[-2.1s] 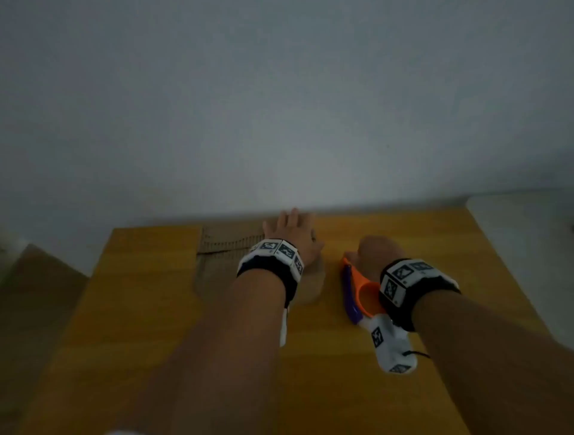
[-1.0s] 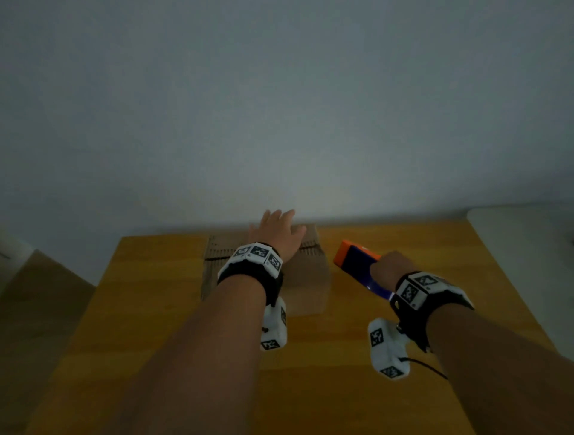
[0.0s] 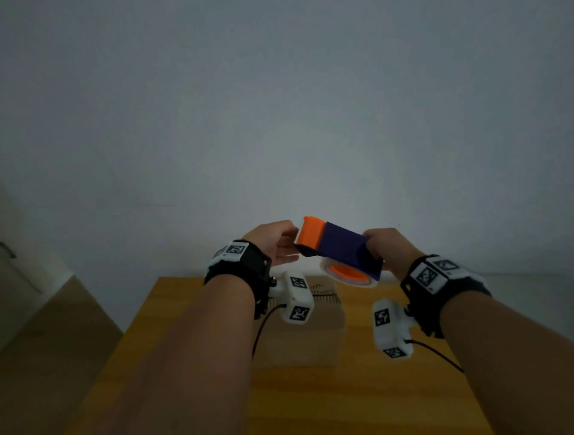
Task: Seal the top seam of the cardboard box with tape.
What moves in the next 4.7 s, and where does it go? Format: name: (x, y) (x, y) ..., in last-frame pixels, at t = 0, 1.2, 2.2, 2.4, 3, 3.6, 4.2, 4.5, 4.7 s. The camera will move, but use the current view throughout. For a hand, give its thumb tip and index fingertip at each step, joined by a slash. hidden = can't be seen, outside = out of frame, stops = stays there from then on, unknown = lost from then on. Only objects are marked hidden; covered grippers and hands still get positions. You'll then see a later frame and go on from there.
purple and orange tape dispenser: (343, 249) (310, 249) (265, 273) (269, 278) (283, 281) stops
left hand: (295, 229)/(302, 235) (271, 243)/(275, 243) (231, 285)/(236, 287) (228, 293)/(229, 294) (223, 305)/(224, 310) (237, 308)/(238, 316) (251, 292)/(245, 296) (244, 285)/(243, 291) (246, 286)/(243, 287)
right hand: (369, 245)/(363, 238) (335, 246)/(336, 244) (278, 284)/(271, 263) (286, 290)/(276, 271) (298, 291)/(286, 273) (296, 294)/(285, 277) (294, 292)/(273, 263) (290, 289)/(265, 268) (294, 288)/(266, 267)

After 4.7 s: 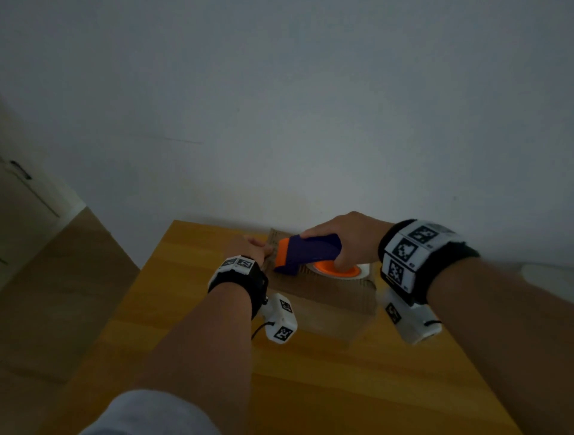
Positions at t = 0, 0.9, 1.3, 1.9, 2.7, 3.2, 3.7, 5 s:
brown cardboard box: (320, 289) (331, 294) (328, 294) (335, 297) (332, 293) (331, 288) (329, 286) (333, 282)
purple and orange tape dispenser: (316, 254) (348, 258) (354, 265) (389, 273) (383, 273) (381, 271) (394, 274) (427, 280)
left hand: (271, 246)/(267, 247) (282, 248)/(278, 252) (280, 247)/(274, 256) (287, 247)/(279, 255) (305, 260)/(284, 249) (331, 258)/(317, 230) stops
right hand: (332, 260)/(300, 230) (356, 264)/(327, 232) (370, 275)/(336, 239) (407, 285)/(370, 245) (400, 291)/(375, 254) (392, 288)/(364, 245) (412, 289)/(376, 247) (445, 294)/(408, 255)

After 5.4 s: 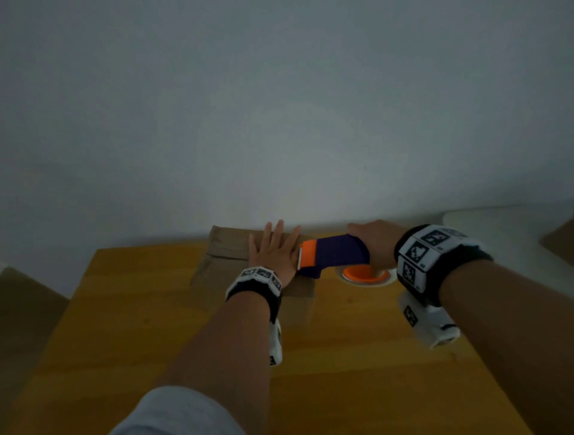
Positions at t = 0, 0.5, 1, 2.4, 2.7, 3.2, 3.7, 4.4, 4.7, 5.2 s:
brown cardboard box: (254, 274) (260, 272) (264, 275) (274, 249) (249, 251) (232, 261) (235, 250) (244, 256) (234, 261) (238, 251)
purple and orange tape dispenser: (343, 256) (365, 259) (376, 266) (340, 210) (283, 202) (253, 210) (266, 198) (230, 220) (228, 228) (234, 175)
left hand: (299, 247)/(299, 225) (299, 246)/(297, 225) (297, 245)/(295, 231) (295, 259)/(296, 202) (242, 266)/(233, 198) (229, 239)/(222, 213) (234, 236)/(223, 210) (235, 235)/(228, 223) (236, 238)/(227, 220) (238, 229)/(226, 217)
right hand: (361, 267)/(352, 245) (384, 275)/(376, 252) (394, 282)/(385, 255) (355, 215)/(350, 190) (295, 210)/(285, 182) (258, 205)/(246, 190) (269, 198)/(265, 178) (226, 209)/(210, 198) (223, 193)/(215, 196) (229, 169)/(235, 156)

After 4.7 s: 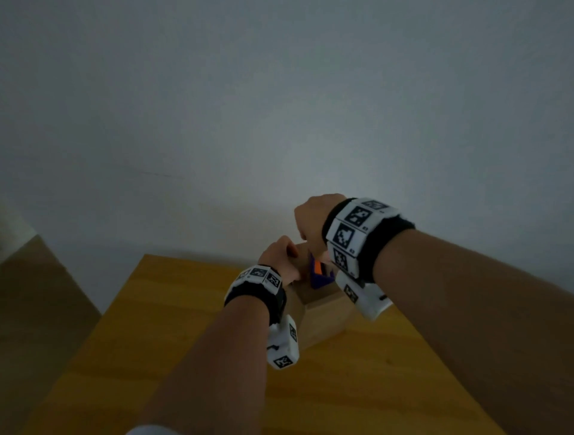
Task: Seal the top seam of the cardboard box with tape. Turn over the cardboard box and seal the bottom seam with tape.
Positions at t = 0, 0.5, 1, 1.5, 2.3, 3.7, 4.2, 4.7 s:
brown cardboard box: (316, 300) (325, 293) (323, 290) (333, 303) (370, 317) (338, 373) stops
purple and orange tape dispenser: (321, 269) (330, 221) (377, 245) (375, 233) (431, 264) (398, 262) (395, 267) (422, 302)
left hand: (302, 276)/(296, 257) (308, 268)/(297, 254) (294, 296)/(288, 257) (331, 288)/(311, 256) (370, 299)/(352, 274) (359, 240)/(361, 247) (351, 261)/(353, 263) (330, 277)/(324, 278)
right hand: (319, 235)/(319, 238) (329, 216)/(333, 205) (384, 260)/(389, 259) (380, 247)/(377, 243) (427, 274)/(434, 282) (426, 290)/(420, 266) (420, 293)/(415, 267) (441, 314)/(442, 301)

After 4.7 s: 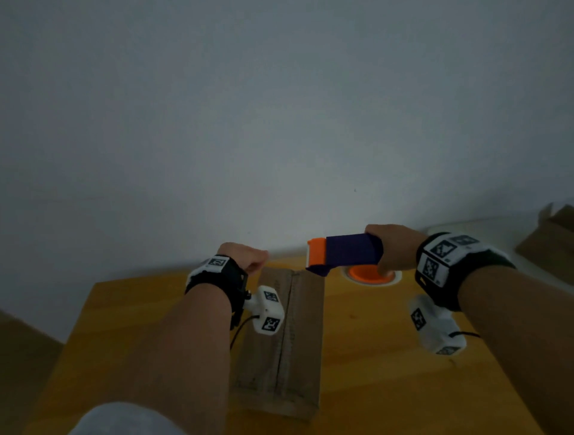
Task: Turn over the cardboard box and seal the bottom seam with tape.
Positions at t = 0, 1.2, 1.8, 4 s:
brown cardboard box: (282, 341) (286, 336) (287, 335) (293, 340)
purple and orange tape dispenser: (352, 256) (344, 261) (344, 262) (357, 280)
left hand: (269, 255)/(263, 258) (272, 264)/(267, 267) (283, 261)/(286, 258) (290, 270)/(288, 269)
right hand: (369, 261)/(368, 250) (357, 265)/(355, 250) (360, 265)/(355, 252) (356, 262)/(361, 261)

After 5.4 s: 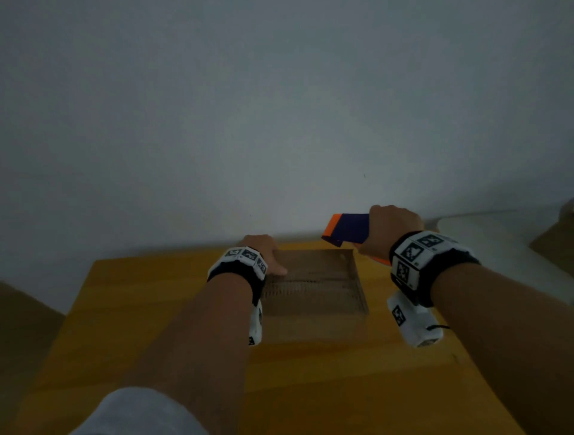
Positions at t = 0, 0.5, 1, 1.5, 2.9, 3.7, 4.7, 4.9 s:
brown cardboard box: (307, 291) (279, 298) (266, 314) (253, 336) (253, 336) (250, 330) stops
purple and orange tape dispenser: (354, 232) (342, 229) (337, 231) (325, 213) (299, 224) (302, 261) (298, 257) (302, 260)
left hand: (286, 272)/(271, 250) (281, 273)/(270, 241) (256, 267)/(266, 238) (270, 203)/(281, 213) (254, 227)/(256, 224) (245, 246)/(243, 249) (235, 243)/(234, 251) (238, 246)/(232, 251)
right hand: (362, 240)/(373, 233) (343, 241)/(358, 224) (335, 240)/(355, 226) (338, 233)/(348, 211) (311, 243)/(316, 220) (307, 279)/(317, 258) (301, 274)/(315, 254) (303, 277)/(317, 257)

